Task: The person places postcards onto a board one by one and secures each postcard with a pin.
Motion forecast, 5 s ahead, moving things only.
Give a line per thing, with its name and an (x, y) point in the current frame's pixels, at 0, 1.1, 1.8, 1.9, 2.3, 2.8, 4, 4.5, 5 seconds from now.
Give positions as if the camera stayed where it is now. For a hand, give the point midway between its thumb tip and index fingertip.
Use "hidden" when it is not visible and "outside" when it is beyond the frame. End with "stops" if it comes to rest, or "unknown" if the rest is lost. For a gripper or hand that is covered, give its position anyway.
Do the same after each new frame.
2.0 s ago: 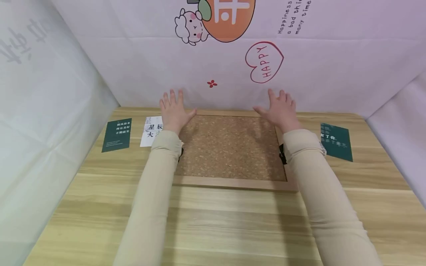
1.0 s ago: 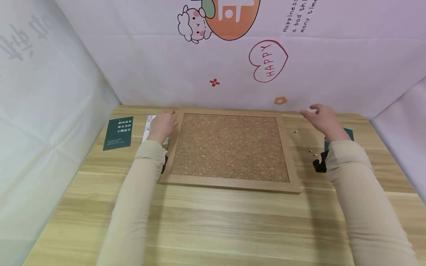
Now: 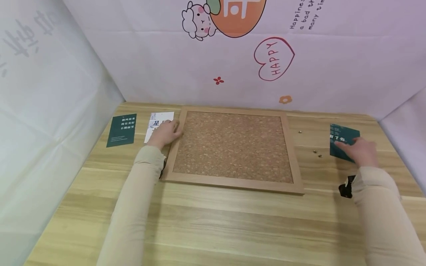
dark green postcard with large faded lettering: (345, 142) (342, 141) (343, 143) (344, 143) (345, 141) (333, 123) (242, 118) (214, 132) (201, 141)
right hand: (351, 140) (351, 149) (354, 151) (355, 151) (358, 144) (347, 124) (251, 118) (222, 133) (209, 142)

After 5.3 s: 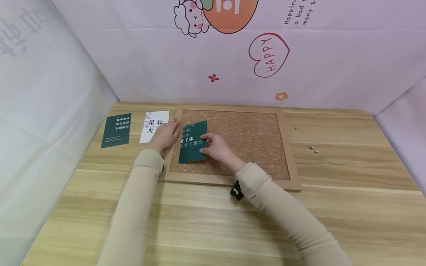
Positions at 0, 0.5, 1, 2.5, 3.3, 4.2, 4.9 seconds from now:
dark green postcard with large faded lettering: (193, 143) (191, 144) (189, 147) (188, 150) (187, 149) (188, 149) hidden
left hand: (184, 125) (184, 125) (186, 125) (190, 131) (191, 133) (193, 136) unknown
right hand: (203, 144) (200, 145) (202, 145) (200, 151) (236, 135) (300, 125) (319, 143)

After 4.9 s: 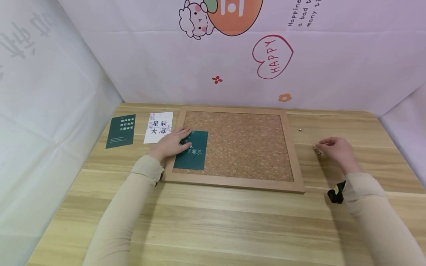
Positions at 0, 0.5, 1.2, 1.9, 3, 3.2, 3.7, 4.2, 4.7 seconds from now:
small metal thumbtack: (320, 153) (319, 152) (319, 153) (319, 154) (315, 139) (311, 133) (287, 126) (253, 122) (216, 127)
right hand: (323, 144) (322, 149) (322, 152) (323, 153) (319, 140) (314, 134) (292, 127) (258, 123) (221, 128)

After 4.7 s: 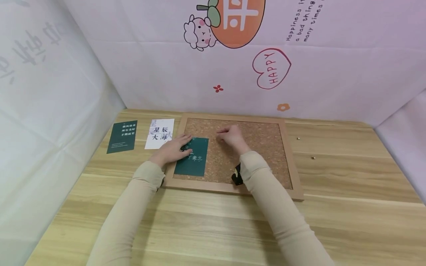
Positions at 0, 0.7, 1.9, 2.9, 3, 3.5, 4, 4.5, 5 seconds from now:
small metal thumbtack: (217, 133) (195, 140) stops
right hand: (222, 134) (199, 140) stops

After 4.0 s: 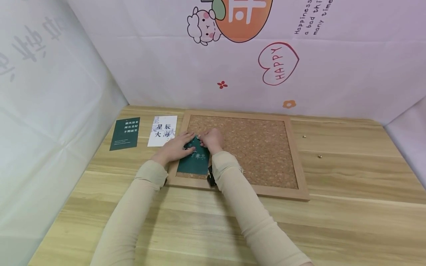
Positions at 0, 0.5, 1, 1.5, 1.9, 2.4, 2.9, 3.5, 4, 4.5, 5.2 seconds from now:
right hand: (204, 138) (205, 139) (205, 139) (205, 139) (206, 140) (206, 140) (205, 139) (206, 140) (206, 138) (206, 137) (234, 125)

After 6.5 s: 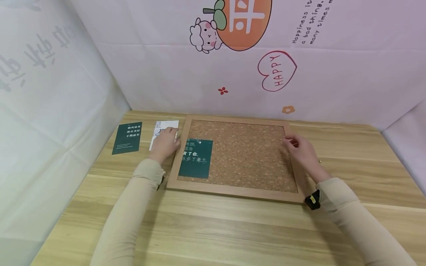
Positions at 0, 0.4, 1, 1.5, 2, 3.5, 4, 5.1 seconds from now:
white postcard with dark Chinese characters: (164, 132) (164, 132) (165, 135) (165, 136) (164, 136) (182, 123) (208, 133) (233, 156)
left hand: (182, 134) (169, 135) (166, 142) (164, 142) (164, 141) (177, 120) (204, 130) (229, 152)
right hand: (289, 139) (289, 146) (288, 150) stops

